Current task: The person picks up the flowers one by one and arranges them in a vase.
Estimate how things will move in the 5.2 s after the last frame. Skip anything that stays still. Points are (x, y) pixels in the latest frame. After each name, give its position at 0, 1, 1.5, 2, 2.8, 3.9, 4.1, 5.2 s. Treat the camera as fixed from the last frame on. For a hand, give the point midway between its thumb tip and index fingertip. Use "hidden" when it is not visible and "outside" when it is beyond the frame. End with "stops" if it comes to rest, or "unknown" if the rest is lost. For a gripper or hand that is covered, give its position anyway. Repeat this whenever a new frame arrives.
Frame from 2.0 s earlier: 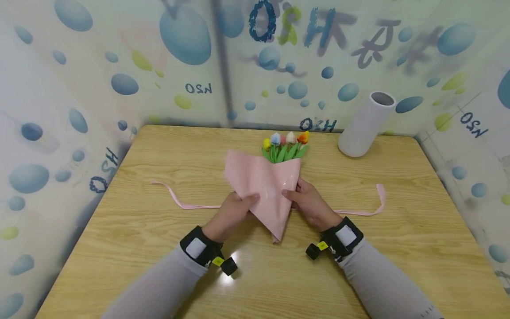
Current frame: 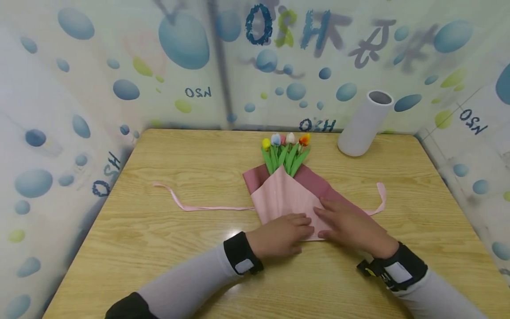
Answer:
pink wrapping paper: (293, 199) (293, 203) (293, 203) (287, 204) (285, 206) (284, 209) (285, 209) (284, 226)
left hand: (304, 240) (278, 229) (278, 227) (258, 216) (233, 229) (230, 217) (235, 220) (244, 218)
right hand: (313, 221) (313, 223) (313, 222) (313, 223) (317, 224) (333, 214) (329, 221) (316, 221)

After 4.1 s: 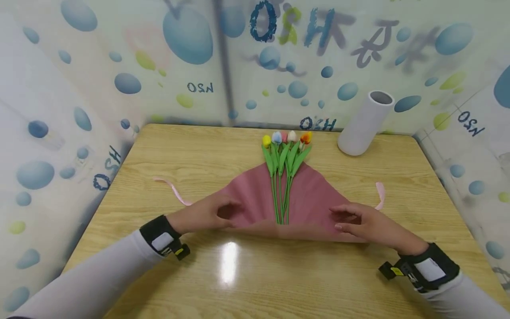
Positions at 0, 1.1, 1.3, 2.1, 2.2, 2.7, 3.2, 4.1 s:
pink wrapping paper: (285, 206) (284, 222) (284, 217) (283, 201) stops
pale peach tulip: (288, 165) (286, 161) (285, 158) stops
pale blue tulip: (277, 165) (275, 161) (274, 158) stops
bunch of colorful tulips: (284, 159) (282, 155) (281, 152) stops
left hand: (235, 216) (244, 214) (244, 208) (246, 190) (246, 189) (246, 188) (255, 195) (257, 200)
right hand: (329, 218) (315, 218) (315, 211) (312, 192) (312, 191) (324, 166) (363, 127) (363, 125)

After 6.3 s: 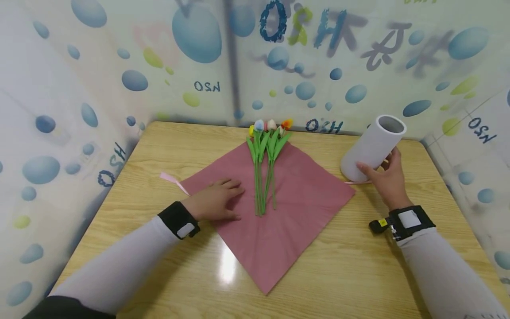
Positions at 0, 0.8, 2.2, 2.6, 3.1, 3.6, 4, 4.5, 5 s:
pink wrapping paper: (266, 204) (254, 203) hidden (239, 202) stops
white vase: (372, 149) (369, 163) (352, 192) (349, 192) stops
pale peach tulip: (271, 157) (259, 155) hidden (249, 155) stops
pale blue tulip: (258, 157) (247, 155) hidden (239, 153) (245, 139) stops
bunch of colorful tulips: (266, 151) (255, 149) hidden (247, 147) (257, 139) stops
left hand: (239, 204) (226, 203) unknown
right hand: (370, 151) (366, 165) (347, 199) (344, 199) stops

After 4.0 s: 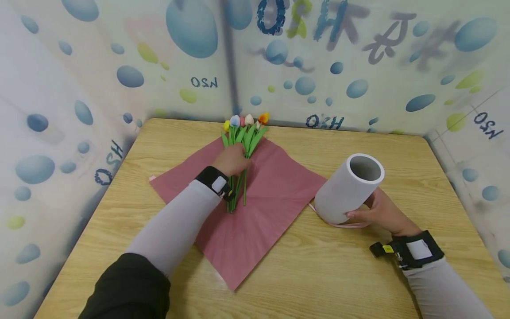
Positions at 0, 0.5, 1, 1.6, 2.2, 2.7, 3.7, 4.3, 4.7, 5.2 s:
pale peach tulip: (247, 152) (246, 151) (247, 152) (250, 152) (260, 137) (264, 135) (284, 118) (304, 115) (320, 110) (347, 121)
left hand: (244, 162) (242, 161) (242, 161) (244, 152) (258, 142) (264, 142) (283, 119) (307, 118) (328, 124) (348, 141)

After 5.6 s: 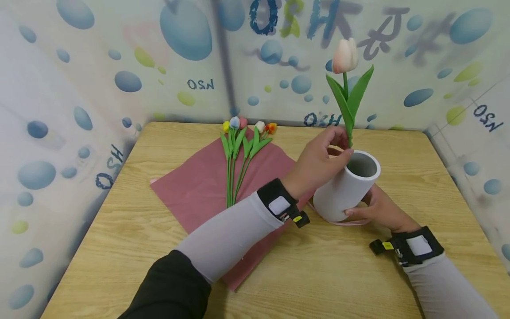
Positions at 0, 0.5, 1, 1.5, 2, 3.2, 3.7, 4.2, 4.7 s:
pale peach tulip: (349, 122) (360, 144) stops
pale blue tulip: (233, 153) (233, 153) (233, 153) (233, 153) (233, 153) (233, 154) (232, 152) (232, 140) (243, 137)
left hand: (348, 146) (353, 151) (340, 144) (288, 141) (233, 136) (228, 163) (227, 159) (229, 143) (239, 139)

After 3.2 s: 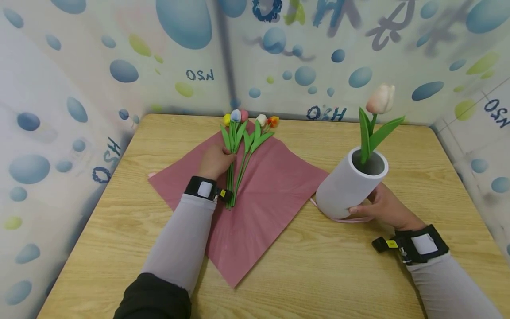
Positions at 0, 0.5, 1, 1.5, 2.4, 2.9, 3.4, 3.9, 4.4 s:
pale blue tulip: (233, 150) (233, 147) (233, 135) (244, 132) (240, 123) (263, 123) (282, 113) (305, 109) (327, 106)
left hand: (229, 158) (227, 153) (230, 138) (240, 133) (239, 124) (257, 120) (277, 110) (306, 110) (332, 119)

